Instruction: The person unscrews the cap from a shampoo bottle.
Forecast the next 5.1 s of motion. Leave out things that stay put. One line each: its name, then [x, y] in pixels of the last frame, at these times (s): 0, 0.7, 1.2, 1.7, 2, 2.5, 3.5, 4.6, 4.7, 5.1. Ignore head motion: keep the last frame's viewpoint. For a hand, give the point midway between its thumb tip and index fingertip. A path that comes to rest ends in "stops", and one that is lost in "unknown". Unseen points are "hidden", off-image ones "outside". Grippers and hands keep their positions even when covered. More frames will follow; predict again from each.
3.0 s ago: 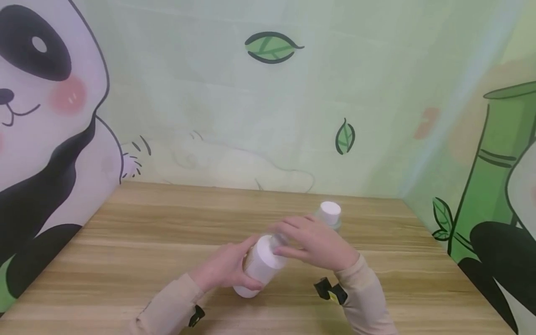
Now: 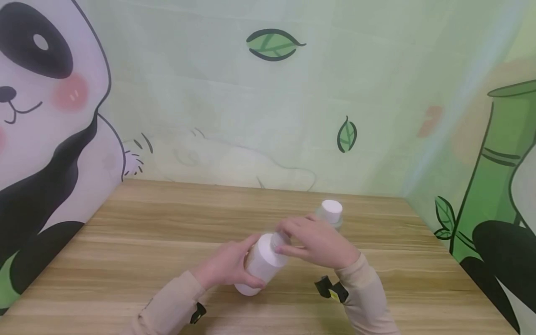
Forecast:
white shampoo bottle: [262, 264] [262, 264] [262, 264] [262, 264] [262, 264] [263, 265] [220, 240] [161, 252] [160, 253] [158, 256]
small translucent gray cap: [279, 240] [280, 242] [279, 240] [280, 242] [280, 243] [286, 234] [264, 222] [206, 264] [207, 265] [207, 270]
left hand: [263, 253] [264, 254] [263, 253] [264, 253] [264, 253] [263, 253] [224, 228] [169, 240] [168, 241] [165, 244]
right hand: [272, 236] [273, 241] [269, 234] [272, 241] [274, 242] [278, 230] [255, 221] [202, 262] [202, 264] [203, 270]

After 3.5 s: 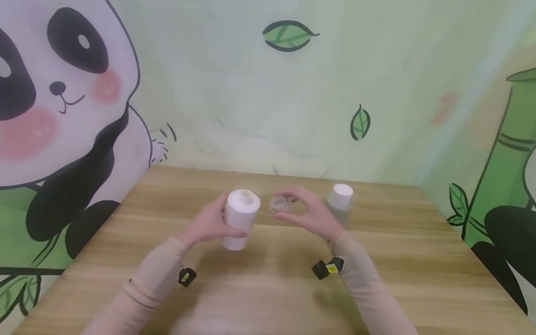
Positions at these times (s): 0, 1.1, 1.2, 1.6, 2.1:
white shampoo bottle: [240, 220] [188, 230] stops
small translucent gray cap: [279, 204] [226, 242] [227, 243] [227, 247] [228, 249]
left hand: [243, 210] [194, 220] [193, 221] [190, 223] [183, 202]
right hand: [271, 204] [222, 240] [223, 242] [223, 247] [246, 225]

